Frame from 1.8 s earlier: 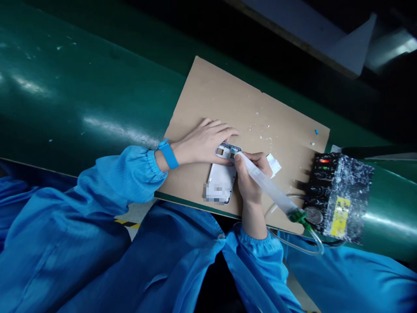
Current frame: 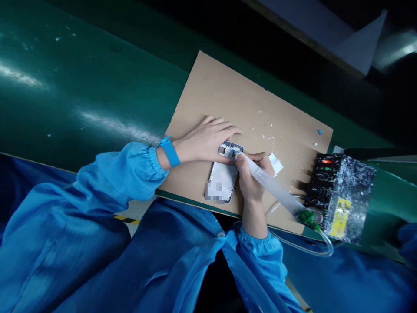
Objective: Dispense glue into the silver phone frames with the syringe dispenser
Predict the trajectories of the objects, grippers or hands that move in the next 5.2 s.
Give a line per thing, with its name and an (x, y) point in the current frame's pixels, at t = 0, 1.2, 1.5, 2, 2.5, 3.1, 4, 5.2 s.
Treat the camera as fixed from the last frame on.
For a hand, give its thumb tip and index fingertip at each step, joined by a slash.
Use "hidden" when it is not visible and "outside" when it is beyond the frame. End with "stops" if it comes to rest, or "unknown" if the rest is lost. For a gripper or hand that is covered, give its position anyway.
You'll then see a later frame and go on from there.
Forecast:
silver phone frame: (224, 172) (224, 172) (224, 172) (224, 172) (224, 172) (224, 173) (224, 172) (318, 40)
left hand: (234, 159)/(239, 137) (233, 159)/(240, 137) (234, 158)/(240, 137) (234, 159)/(240, 137) (233, 158)/(240, 137) (234, 158)/(239, 137) (236, 160)/(240, 136) (206, 99)/(204, 91)
right hand: (240, 155)/(244, 163) (237, 153)/(242, 160) (237, 154)/(242, 159) (236, 153)/(242, 157) (236, 153)/(241, 156) (237, 154)/(243, 160) (242, 153)/(246, 162) (264, 164)/(258, 166)

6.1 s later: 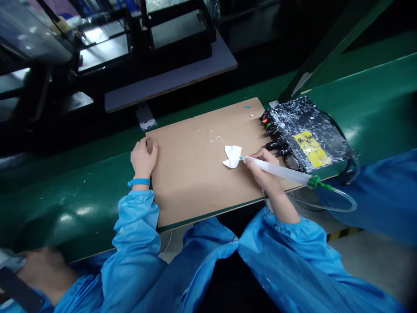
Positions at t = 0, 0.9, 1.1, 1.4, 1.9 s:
left hand: (155, 144)/(149, 138) (162, 146)/(159, 143) (202, 165)/(198, 168) (226, 177)/(226, 174) (231, 169)/(230, 171)
right hand: (246, 157)/(251, 161) (241, 162)/(247, 167) (241, 164)/(247, 169) (240, 167)/(247, 173) (240, 167)/(246, 172)

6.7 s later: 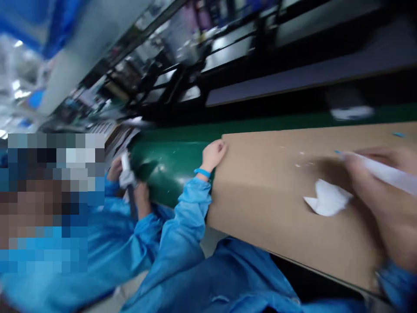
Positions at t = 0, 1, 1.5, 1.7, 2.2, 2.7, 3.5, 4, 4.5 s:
right hand: (341, 156)/(348, 158) (348, 157)/(359, 168) (348, 168)/(367, 176) (345, 171)/(366, 177) (343, 170)/(359, 176) stops

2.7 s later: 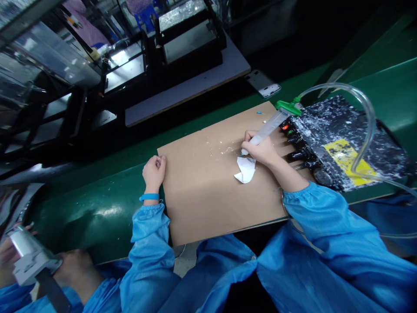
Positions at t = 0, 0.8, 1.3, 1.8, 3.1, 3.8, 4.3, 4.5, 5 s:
silver phone frame: (263, 83) (263, 83) (263, 83) (263, 83) (102, 183) (206, 165) (213, 180) (222, 185) (227, 184)
left hand: (163, 158)/(160, 167) (163, 158)/(160, 166) (163, 158)/(160, 166) (164, 158)/(161, 167) (135, 173)/(117, 172) (202, 163)/(187, 151) (209, 173)/(208, 156) (216, 176)/(211, 157) (218, 175)/(209, 155)
right hand: (243, 145)/(251, 146) (243, 145)/(251, 146) (244, 145)/(251, 145) (243, 145)/(251, 146) (243, 139)/(250, 143) (240, 140)/(248, 143) (227, 145)/(233, 143) (215, 155)/(223, 149) (211, 163)/(218, 159)

